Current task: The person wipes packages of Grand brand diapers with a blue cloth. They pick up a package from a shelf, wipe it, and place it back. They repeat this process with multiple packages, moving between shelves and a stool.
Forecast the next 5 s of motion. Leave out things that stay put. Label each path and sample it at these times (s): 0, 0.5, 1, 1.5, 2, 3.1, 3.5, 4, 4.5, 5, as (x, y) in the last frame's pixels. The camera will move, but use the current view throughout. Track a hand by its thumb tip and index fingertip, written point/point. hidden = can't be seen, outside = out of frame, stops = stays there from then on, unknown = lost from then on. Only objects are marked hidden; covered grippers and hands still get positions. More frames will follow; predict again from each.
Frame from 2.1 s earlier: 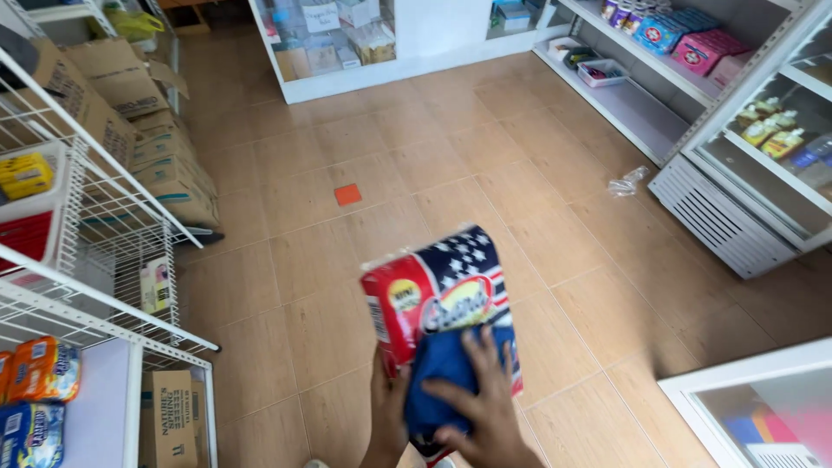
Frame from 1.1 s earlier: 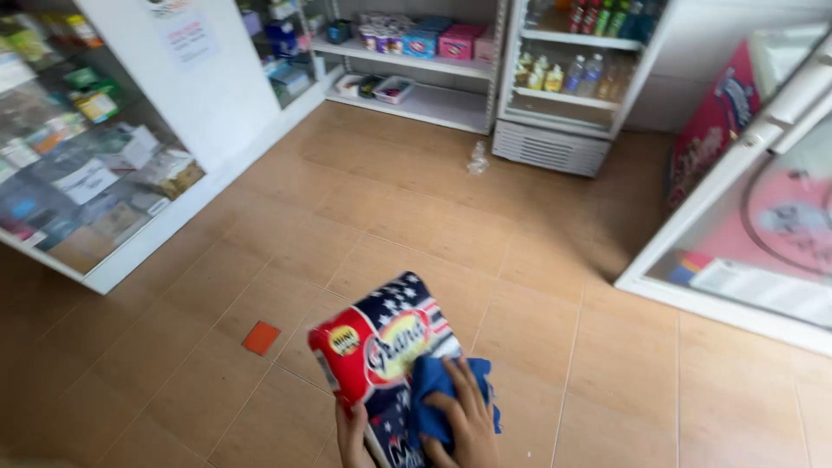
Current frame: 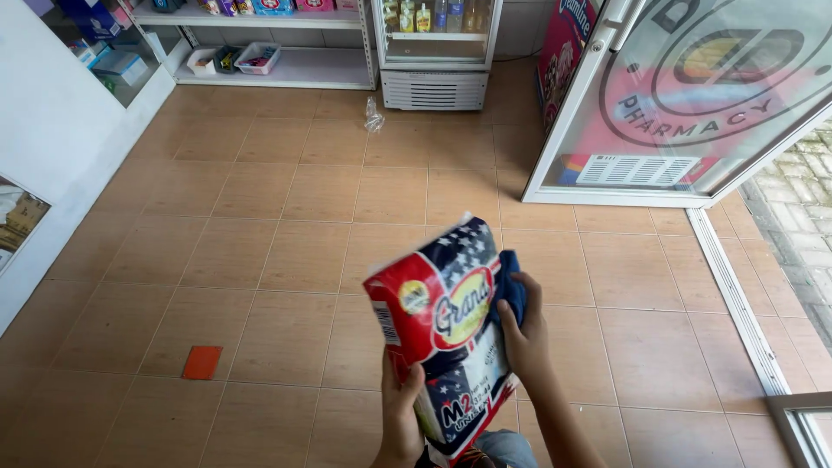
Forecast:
blue cloth: (510, 292) (493, 331) (499, 400) (458, 393) (451, 353) (430, 331) (430, 358) (454, 368) (354, 378) (373, 431)
red and navy Grand diaper package: (445, 338) (462, 318) (436, 358) (406, 340) (409, 342) (387, 367) (408, 305) (397, 365) (293, 418) outside
left hand: (420, 364)/(409, 325) (446, 355)/(429, 315) (381, 363)/(383, 323) (427, 381)/(404, 345) (383, 366)/(398, 368) (352, 383)/(371, 374) (354, 313)/(380, 302) (351, 372)/(375, 364) outside/(265, 439) outside
right hand: (497, 309)/(510, 282) (456, 371)/(487, 327) (483, 397)/(469, 349) (429, 411)/(457, 374) (428, 393)/(435, 345) (397, 369)/(400, 323) (385, 390)/(384, 365) (417, 394)/(425, 352) (330, 448)/(308, 396) (353, 459)/(308, 423)

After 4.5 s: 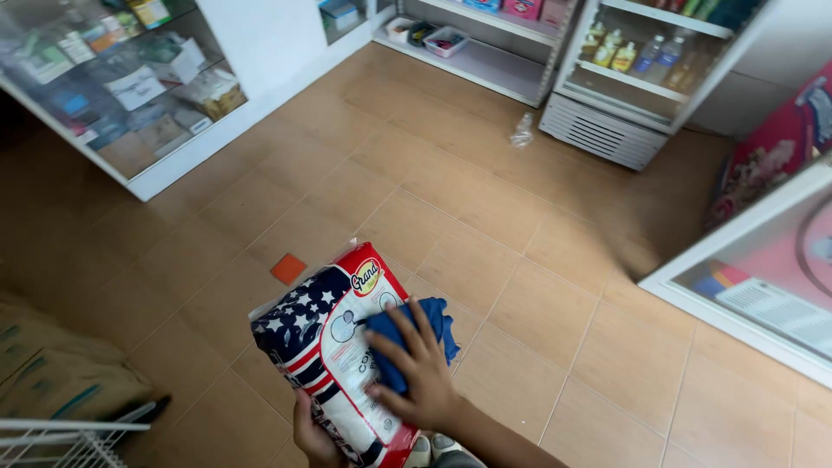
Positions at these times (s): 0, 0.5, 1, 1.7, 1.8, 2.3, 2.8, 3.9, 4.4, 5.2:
blue cloth: (410, 341) (406, 401) (340, 420) outside outside outside hidden hidden hidden outside
red and navy Grand diaper package: (345, 358) (316, 410) (223, 428) outside outside outside hidden hidden hidden hidden
left hand: (300, 393)/(317, 362) (242, 461)/(255, 428) (254, 443)/(188, 438) outside outside outside unknown
right hand: (364, 391)/(364, 336) (379, 415)/(355, 365) outside/(291, 422) outside outside outside unknown

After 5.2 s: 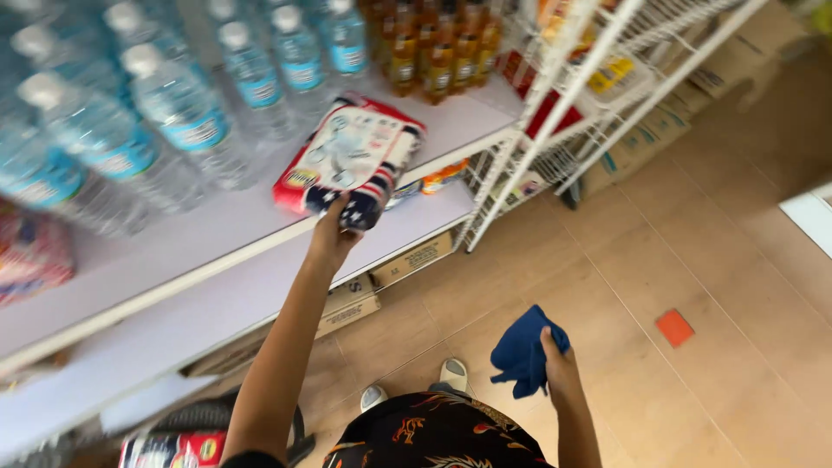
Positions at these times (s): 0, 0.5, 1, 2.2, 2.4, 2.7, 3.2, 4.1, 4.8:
blue cloth: (525, 351) (609, 335) (590, 376) outside outside outside outside outside outside
red and navy Grand diaper package: (350, 159) (520, 298) (562, 333) (570, 464) outside outside outside outside (610, 452)
left hand: (344, 201)/(353, 206) (479, 322)/(479, 300) (520, 316)/(531, 308) (537, 433)/(562, 418) (550, 466)/(568, 460) outside (526, 416)/(547, 413) outside (564, 451)/(575, 423)
right hand: (548, 329)/(537, 343) (592, 323)/(587, 299) (561, 358)/(584, 346) (556, 450)/outside outside outside outside outside outside

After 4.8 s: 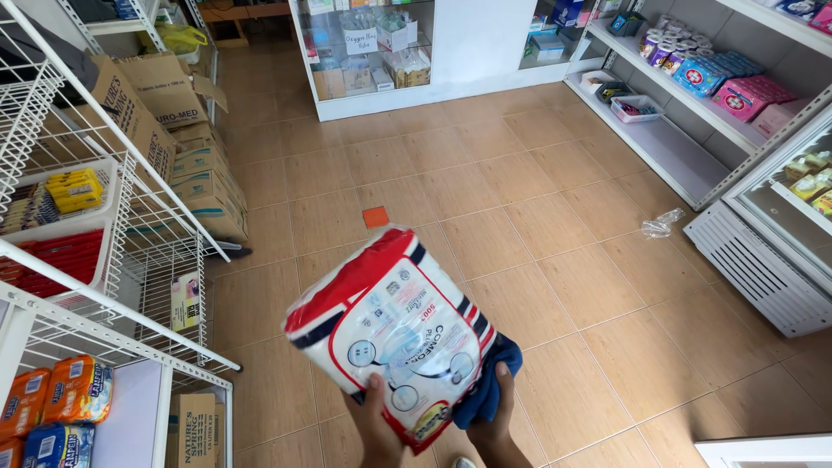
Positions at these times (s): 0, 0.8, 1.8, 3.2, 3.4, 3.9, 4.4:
blue cloth: (489, 380) (465, 384) (441, 351) (497, 347) (481, 353) (448, 383) (480, 331)
red and navy Grand diaper package: (394, 335) (390, 325) (417, 340) (404, 348) (401, 384) (417, 352) (439, 343)
left hand: (376, 377)/(366, 356) (355, 397)/(339, 352) (395, 367)/(384, 341) (288, 354)/(341, 351) (319, 362)/(365, 374) (391, 370)/(371, 338) (424, 377)/(398, 325)
right hand: (502, 368)/(473, 347) (452, 370)/(486, 336) (419, 360)/(434, 294) (463, 361)/(474, 314) (461, 381)/(457, 341) (420, 413)/(419, 347) (465, 323)/(488, 287)

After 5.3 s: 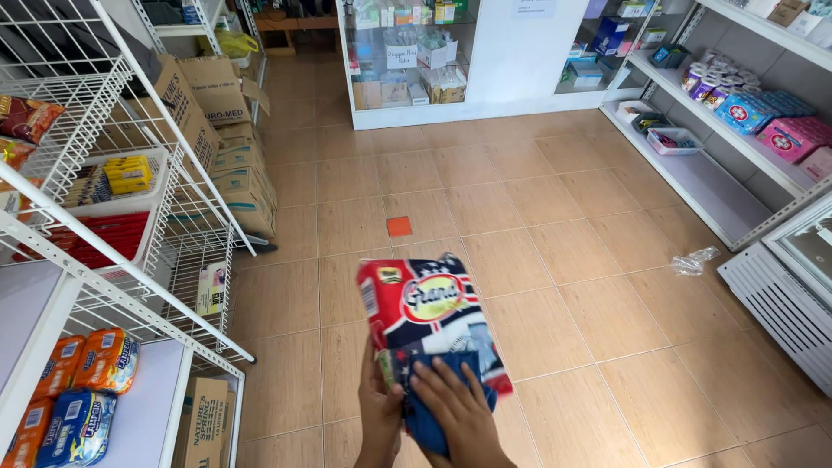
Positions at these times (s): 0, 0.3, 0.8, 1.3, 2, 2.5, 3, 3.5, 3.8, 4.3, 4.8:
blue cloth: (442, 400) (496, 379) (497, 383) (485, 362) (466, 402) (421, 383) (393, 345) (306, 330) (149, 242) outside outside
red and navy Grand diaper package: (432, 338) (438, 359) (453, 337) (419, 366) (360, 363) (353, 336) (303, 352) (227, 363) (5, 279) hidden hidden
left hand: (404, 385)/(378, 331) (431, 400)/(397, 344) (428, 384)/(405, 343) (376, 370)/(399, 356) (287, 384)/(313, 367) (355, 374)/(338, 345) (232, 375)/(261, 370) (148, 419)/(161, 405) (60, 360)/outside unknown
right hand: (406, 432)/(414, 374) (483, 359)/(492, 325) (476, 388)/(503, 335) (461, 363)/(485, 314) (454, 403)/(429, 359) (407, 398)/(418, 344) (373, 355)/(375, 314) (289, 327)/(264, 309) (129, 248)/(84, 227) unknown

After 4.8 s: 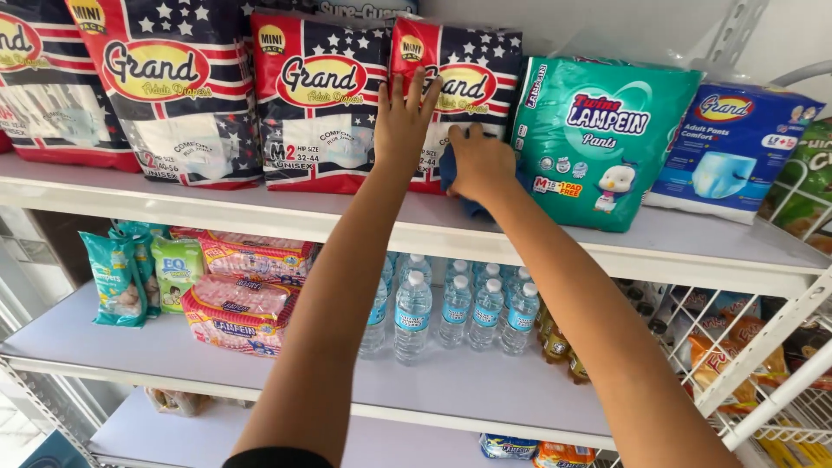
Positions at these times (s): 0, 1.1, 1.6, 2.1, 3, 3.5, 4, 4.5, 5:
blue cloth: (462, 175) outside outside outside outside outside outside outside outside
left hand: (414, 127)/(437, 73) outside outside outside outside outside outside outside outside
right hand: (459, 190)/(459, 134) outside outside outside outside outside outside outside outside

